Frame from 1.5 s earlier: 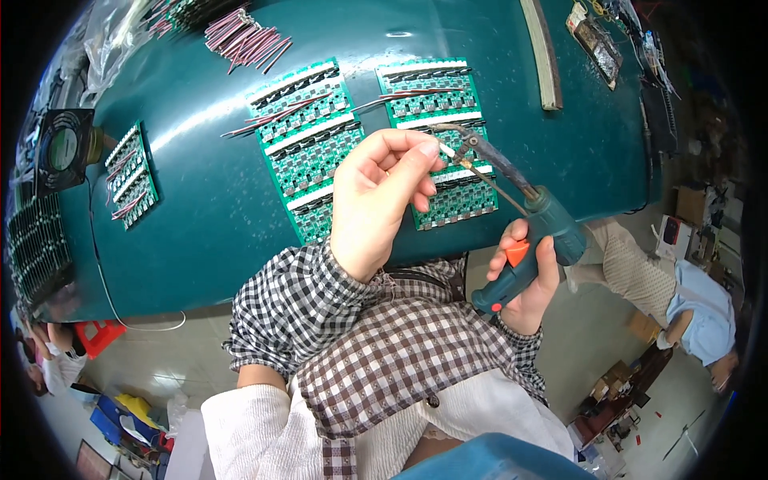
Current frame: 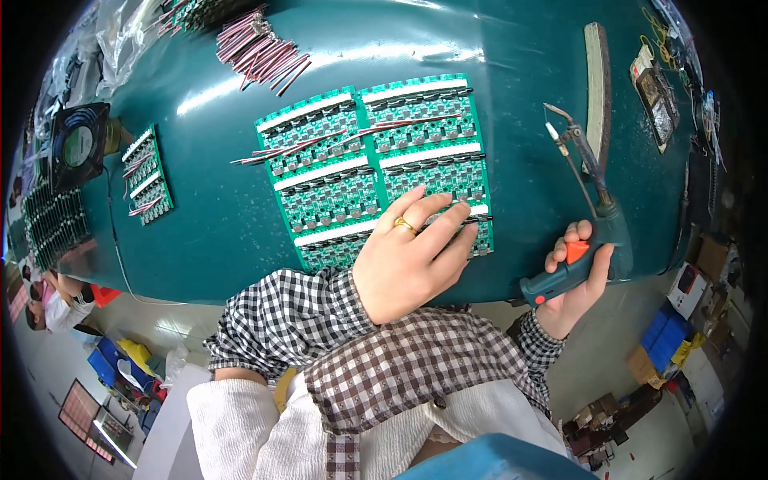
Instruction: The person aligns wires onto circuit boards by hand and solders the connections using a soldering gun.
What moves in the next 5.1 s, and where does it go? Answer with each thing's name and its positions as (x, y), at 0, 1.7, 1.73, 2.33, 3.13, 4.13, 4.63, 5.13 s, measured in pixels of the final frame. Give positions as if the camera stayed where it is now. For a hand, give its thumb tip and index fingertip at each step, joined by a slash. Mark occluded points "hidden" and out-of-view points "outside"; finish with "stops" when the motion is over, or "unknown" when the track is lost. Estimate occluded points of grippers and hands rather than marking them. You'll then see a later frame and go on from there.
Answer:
teal soldering gun: (608, 223) (620, 230) (624, 234) (616, 226) (616, 225) (685, 226) (698, 223) (702, 224)
green circuit board panel: (426, 166) (469, 167) stops
green circuit board panel: (326, 187) (347, 191) (349, 191) (361, 177) stops
left hand: (451, 263)/(474, 230) (400, 300)/(398, 255) (402, 301)/(399, 256) unknown
right hand: (612, 245)/(583, 232) (627, 255)/(594, 231) (628, 257)/(595, 232) (624, 253)/(591, 229) (625, 254)/(592, 227) (687, 233)/(674, 222) (689, 219)/(686, 214) (691, 220)/(687, 211)

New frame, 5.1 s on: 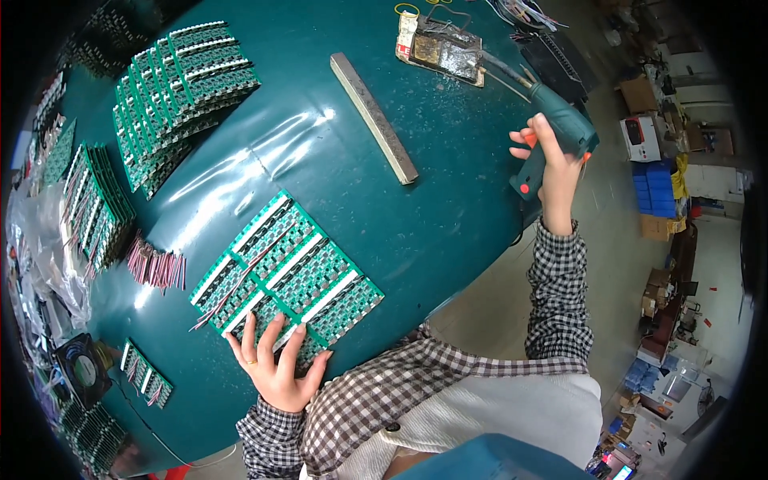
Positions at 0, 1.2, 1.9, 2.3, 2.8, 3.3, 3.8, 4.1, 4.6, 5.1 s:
teal soldering gun: (553, 109) (573, 146) (582, 120) (500, 207) (435, 243) (533, 115) (530, 115) (580, 132) (487, 195) (479, 199)
left hand: (321, 354)/(299, 330) (327, 348)/(307, 324) (320, 331)/(296, 311) (259, 345)/(243, 337) (191, 304)/(182, 293) (183, 300)/(176, 290) (185, 300)/(177, 292) (181, 294)/(172, 287) (185, 260)/(179, 259) (183, 277)/(179, 277)
right hand: (537, 120)/(533, 114) (566, 157)/(552, 160) (543, 116)/(534, 106) (506, 221)/(471, 215) (455, 248)/(419, 260) (518, 122)/(516, 118) (511, 125)/(517, 115) (534, 129)/(533, 119) (487, 204)/(461, 199) (491, 216)/(455, 209)

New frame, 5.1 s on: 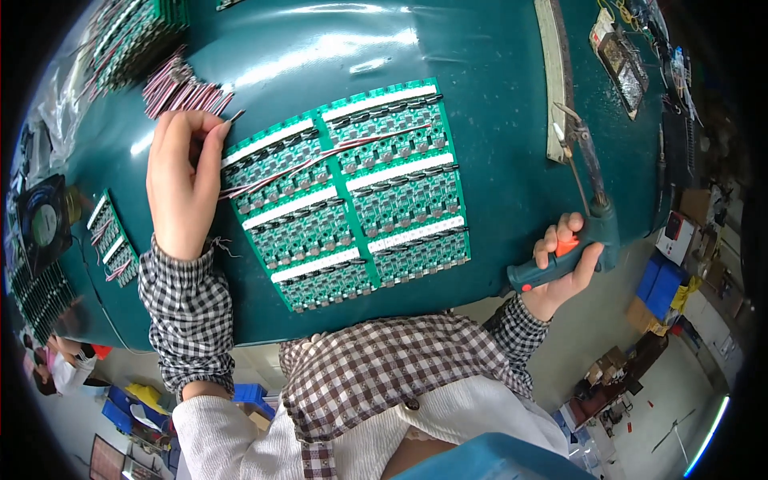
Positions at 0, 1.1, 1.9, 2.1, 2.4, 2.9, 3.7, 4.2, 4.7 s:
green circuit board panel: (398, 180) (398, 180) (398, 180) (398, 180) (398, 180) (398, 180) (398, 180) (463, 155) (460, 160)
green circuit board panel: (295, 218) (295, 218) (295, 218) (295, 218) (295, 218) (295, 218) (295, 218) (357, 183) (354, 186)
short red, white and black wire: (228, 122) (212, 180) (210, 177) (211, 176) (210, 178) (210, 176) (205, 209) (301, 245) (312, 249)
left hand: (221, 126)/(214, 125) (205, 185)/(205, 171) (207, 183)/(202, 178) (205, 182)/(200, 177) (206, 182)/(200, 178) (202, 179)/(201, 174) (200, 217)/(199, 211) (299, 250)/(299, 243) (308, 257)/(306, 249)
right hand: (601, 246)/(575, 217) (601, 244)/(577, 211) (601, 261)/(579, 218) stops

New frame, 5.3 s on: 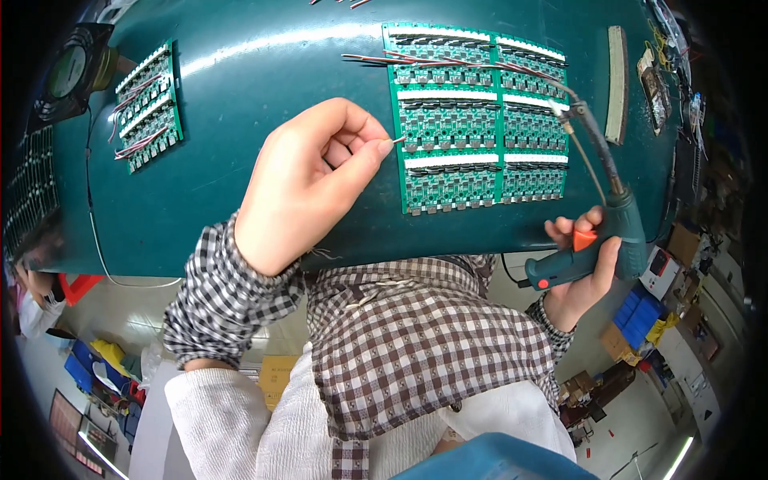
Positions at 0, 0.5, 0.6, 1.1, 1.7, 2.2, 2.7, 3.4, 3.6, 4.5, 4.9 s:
teal soldering gun: (620, 216) (596, 222) (592, 224) (573, 229) (562, 225) (558, 223) (554, 221) (684, 218) (677, 196) (675, 261) (640, 243)
short red, white and black wire: (391, 143) (395, 137) (400, 133) (401, 130) (396, 132) (395, 133) (395, 134) (365, 134) (353, 135) (331, 160) (326, 172)
left hand: (380, 149)/(374, 146) (385, 137)/(380, 134) (386, 135)/(383, 132) (389, 131)/(384, 124) (388, 131)/(382, 124) (389, 131)/(382, 124) (389, 134)/(383, 132) (361, 134)/(354, 135) (350, 135)/(343, 136) (324, 161)/(316, 159) (320, 171)/(309, 171)
right hand: (620, 241)/(595, 212) (589, 246)/(563, 221) (587, 250)/(560, 224) (565, 250)/(542, 229) (550, 256)/(531, 228) (543, 255)/(532, 227) (539, 251)/(528, 227) (677, 214)/(666, 207) (675, 191)/(663, 187) (667, 264)/(660, 249) (644, 260)/(621, 239)

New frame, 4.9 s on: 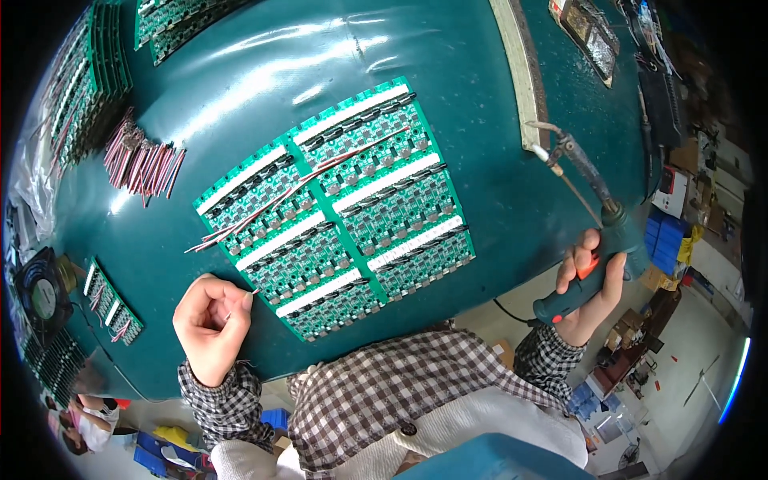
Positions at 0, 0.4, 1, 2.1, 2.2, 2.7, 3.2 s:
teal soldering gun: (619, 233) (596, 228) (575, 245) (671, 143) stops
short red, white and black wire: (250, 295) (250, 296) (269, 256) (248, 265) stops
left hand: (244, 296)/(236, 302) (245, 299)/(236, 303) (265, 262)/(261, 260) (243, 268)/(236, 273) stops
right hand: (628, 253)/(594, 234) (609, 249)/(566, 241) (578, 273)/(543, 246) (654, 146)/(654, 135) (656, 137)/(651, 127) stops

